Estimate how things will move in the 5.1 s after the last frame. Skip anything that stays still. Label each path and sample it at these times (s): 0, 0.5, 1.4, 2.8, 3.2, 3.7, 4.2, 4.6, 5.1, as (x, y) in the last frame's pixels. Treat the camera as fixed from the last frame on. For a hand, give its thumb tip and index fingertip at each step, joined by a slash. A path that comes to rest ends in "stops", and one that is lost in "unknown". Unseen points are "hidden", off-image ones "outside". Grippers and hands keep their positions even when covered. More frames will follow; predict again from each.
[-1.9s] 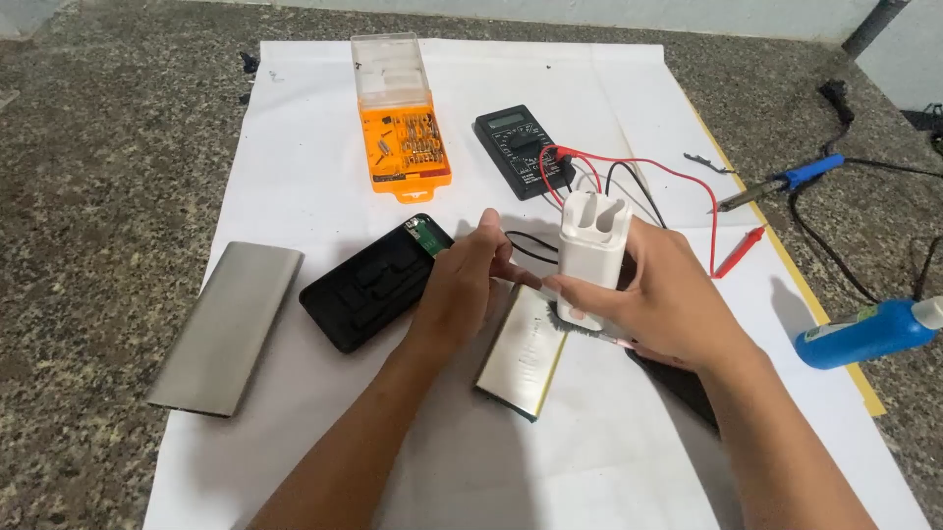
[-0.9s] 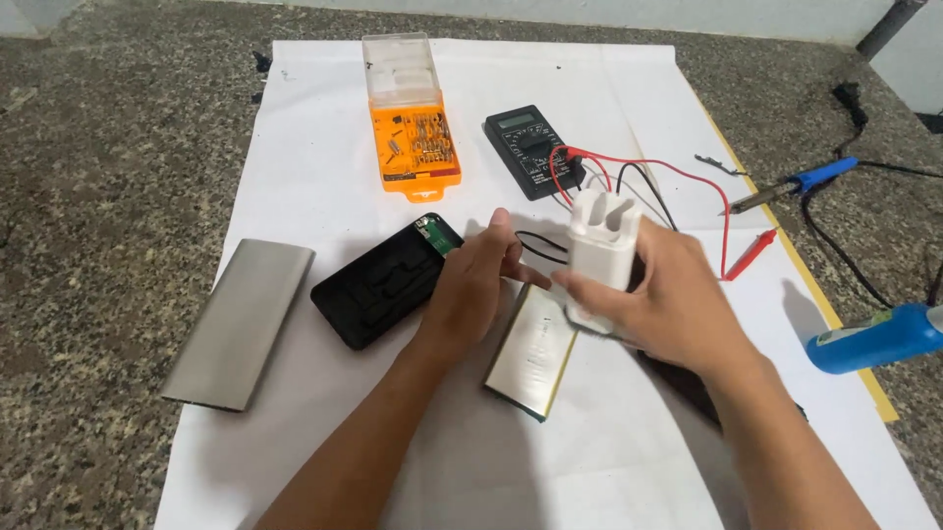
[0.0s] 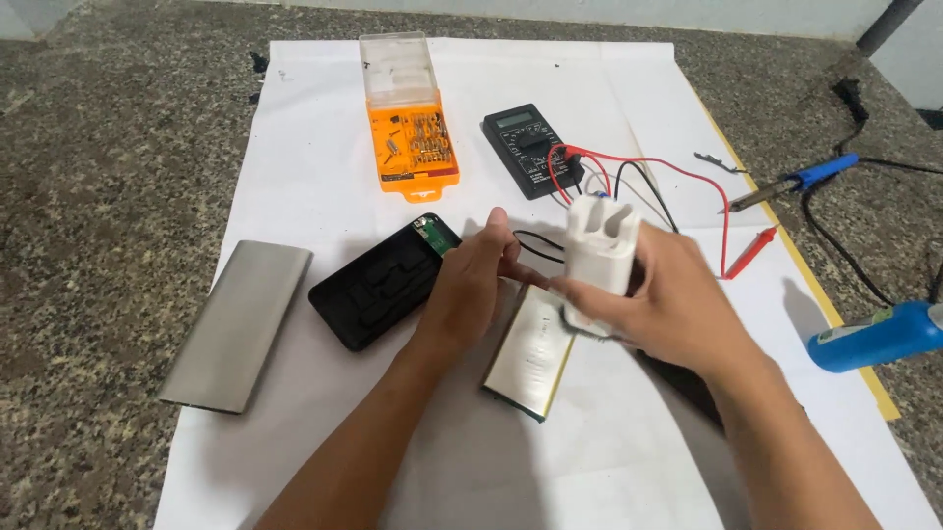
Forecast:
white cleaning brush: (598, 266) (569, 275) (551, 284) (563, 260) (574, 264) (574, 244) (591, 248) (567, 254) (601, 246)
right hand: (567, 291)/(589, 276) (529, 302)/(547, 282) (521, 311)/(525, 279) (509, 280)/(541, 281) (544, 285)/(565, 263) (526, 264)/(553, 268) (560, 273)/(559, 232) (522, 278)/(540, 284) (557, 273)/(587, 277)

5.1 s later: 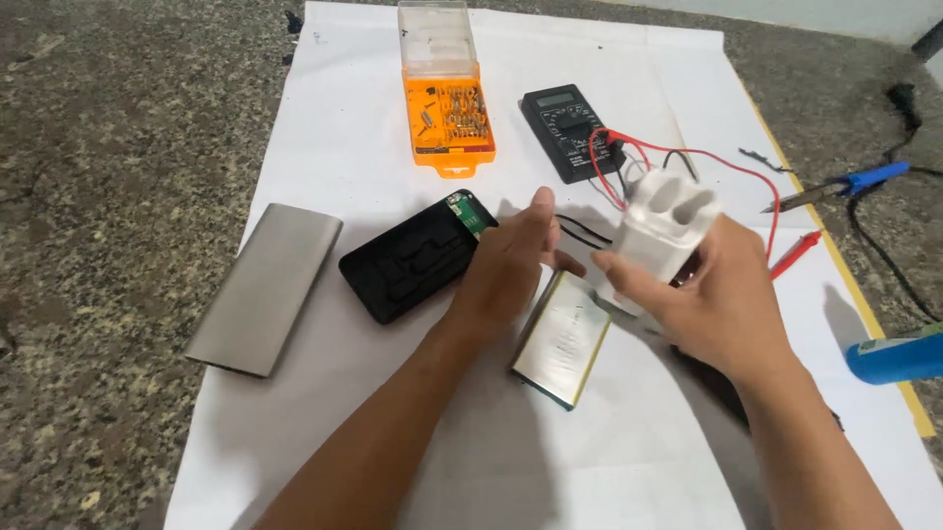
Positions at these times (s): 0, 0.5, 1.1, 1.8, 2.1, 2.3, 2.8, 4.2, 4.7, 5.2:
white cleaning brush: (654, 241) (635, 259) (607, 283) (598, 287) (604, 299) (629, 288) (592, 304) (605, 294) (570, 323) (576, 312)
flat silver battery cell: (563, 340) (564, 343) (561, 346) (561, 348) (562, 347) (562, 346) (564, 353) (557, 354) (557, 357) (556, 365)
right hand: (604, 267)/(635, 274) (588, 281)/(616, 265) (567, 309)/(582, 294) (539, 312)/(573, 304) (571, 326)/(560, 263) (587, 308)/(618, 298) (554, 331)/(564, 312) (553, 318)/(551, 269) (534, 355)/(579, 349) (518, 343)/(558, 337)

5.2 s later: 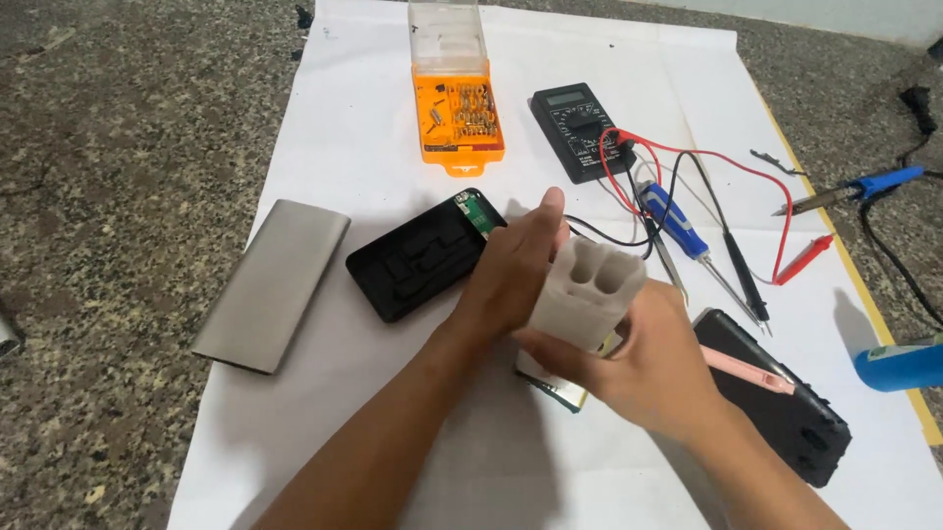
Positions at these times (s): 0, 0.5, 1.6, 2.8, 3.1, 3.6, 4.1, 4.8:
white cleaning brush: (579, 309) (594, 330) (598, 284) (606, 297) (611, 267) (618, 279) (621, 264) (611, 261)
flat silver battery cell: (558, 362) (564, 349) (561, 350) (562, 345) stops
right hand: (521, 340)/(561, 334) (556, 359)/(594, 348) (540, 307)/(576, 298) (572, 318)/(586, 296) (558, 292)/(578, 298) (577, 296)/(597, 294) (580, 291)/(585, 302) (556, 280)/(585, 276)

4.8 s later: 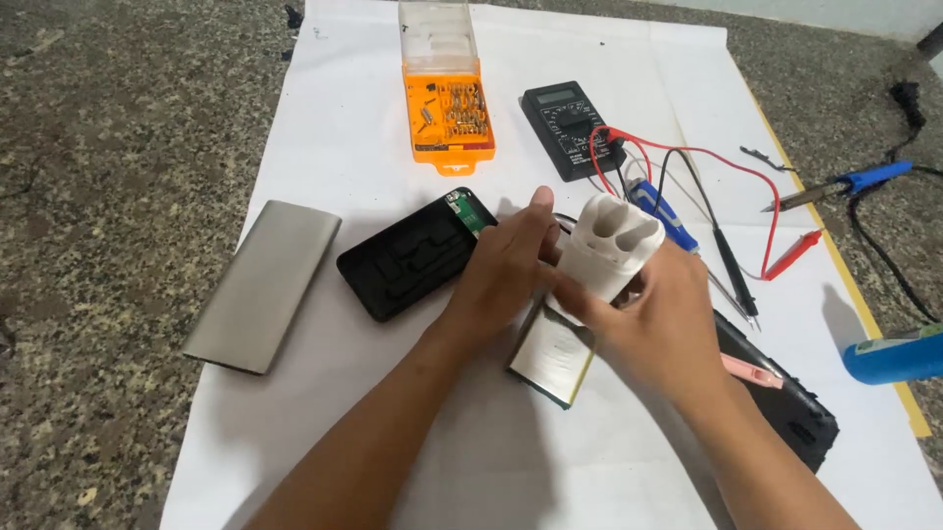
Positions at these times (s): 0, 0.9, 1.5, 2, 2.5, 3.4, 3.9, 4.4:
white cleaning brush: (600, 261) (609, 256) (661, 309) (659, 265) (612, 273) (625, 283) (651, 260) (632, 271)
left hand: (546, 194)/(539, 259) (539, 211)/(546, 256) (568, 217)/(556, 265) (557, 213)/(549, 259) (544, 202)/(553, 251) stops
right hand: (545, 280)/(574, 275) (564, 283)/(578, 276) (617, 286)/(607, 296) (633, 238)/(636, 269) (590, 309)/(583, 263) (580, 322)/(589, 283) (591, 287)/(610, 267) (582, 302)/(582, 286)

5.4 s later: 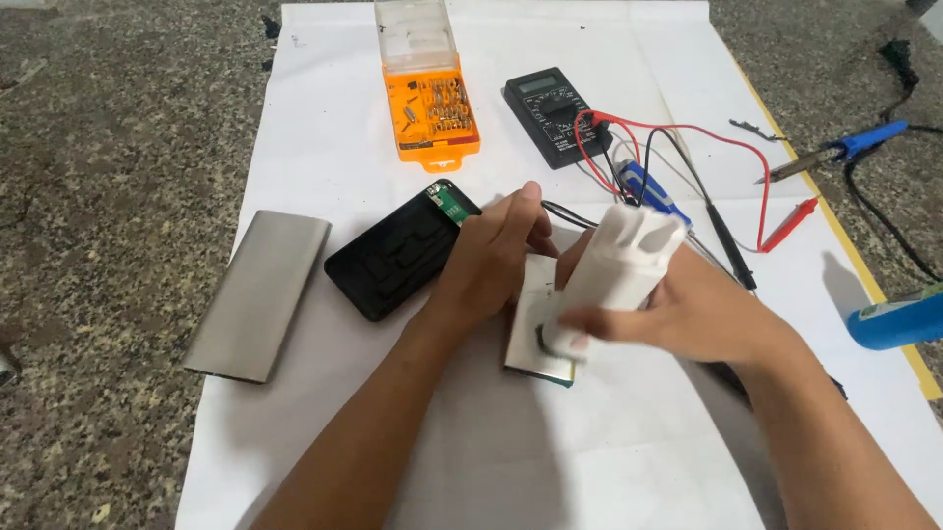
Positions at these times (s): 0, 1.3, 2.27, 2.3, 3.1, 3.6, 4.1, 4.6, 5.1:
white cleaning brush: (609, 281) (610, 251) (605, 251) (605, 254) (587, 243) (578, 242) (599, 221) (590, 237) (595, 231)
left hand: (534, 190)/(545, 246) (531, 188)/(543, 247) (518, 412)/(545, 240) (513, 414)/(547, 239) (510, 387)/(546, 214) stops
right hand: (571, 325)/(564, 290) (557, 280)/(567, 275) (573, 244)/(551, 230) (571, 246)/(549, 232) (546, 271)/(560, 273) (536, 262)/(541, 263) (565, 227)/(589, 237) (553, 262)/(577, 256) (555, 255)/(579, 250)

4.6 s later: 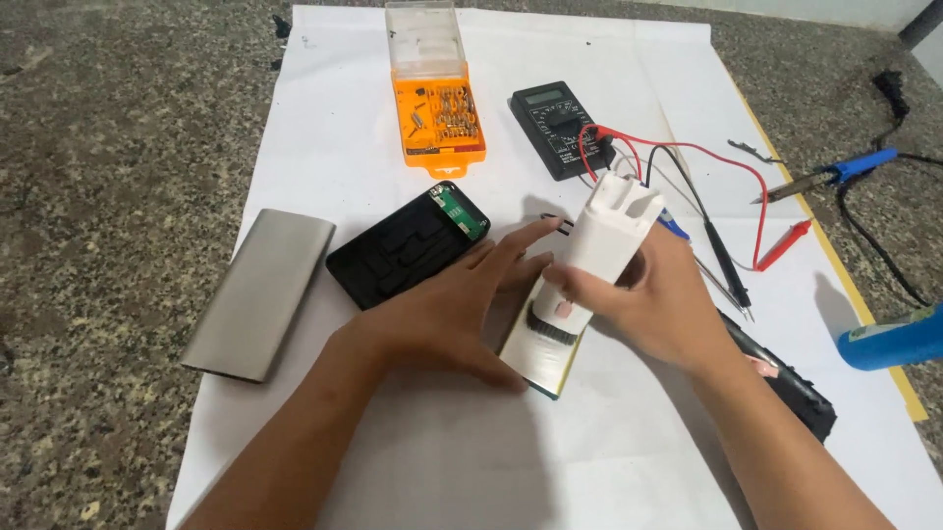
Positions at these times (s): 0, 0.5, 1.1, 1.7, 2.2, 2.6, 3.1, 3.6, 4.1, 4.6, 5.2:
white cleaning brush: (597, 253) (602, 247) (600, 255) (650, 219) (651, 219) (653, 242) (605, 273) (622, 227) (604, 262) (571, 298) (596, 271)
left hand: (514, 394)/(552, 223) (511, 395)/(552, 227) (512, 398)/(553, 229) (510, 398)/(551, 234) (527, 400)/(556, 242) (532, 401)/(551, 216) (530, 394)/(543, 226) (527, 391)/(551, 233) (524, 389)/(530, 228) (523, 385)/(566, 262) (529, 387)/(558, 261)
right hand: (559, 276)/(584, 271) (562, 270)/(585, 265) (562, 280)/(582, 266) (599, 236)/(615, 237) (614, 242)/(623, 208) (670, 253)/(619, 242) (615, 315)/(578, 262) (563, 253)/(558, 229) (547, 307)/(573, 260) (525, 357)/(539, 297) (542, 316)/(567, 275)

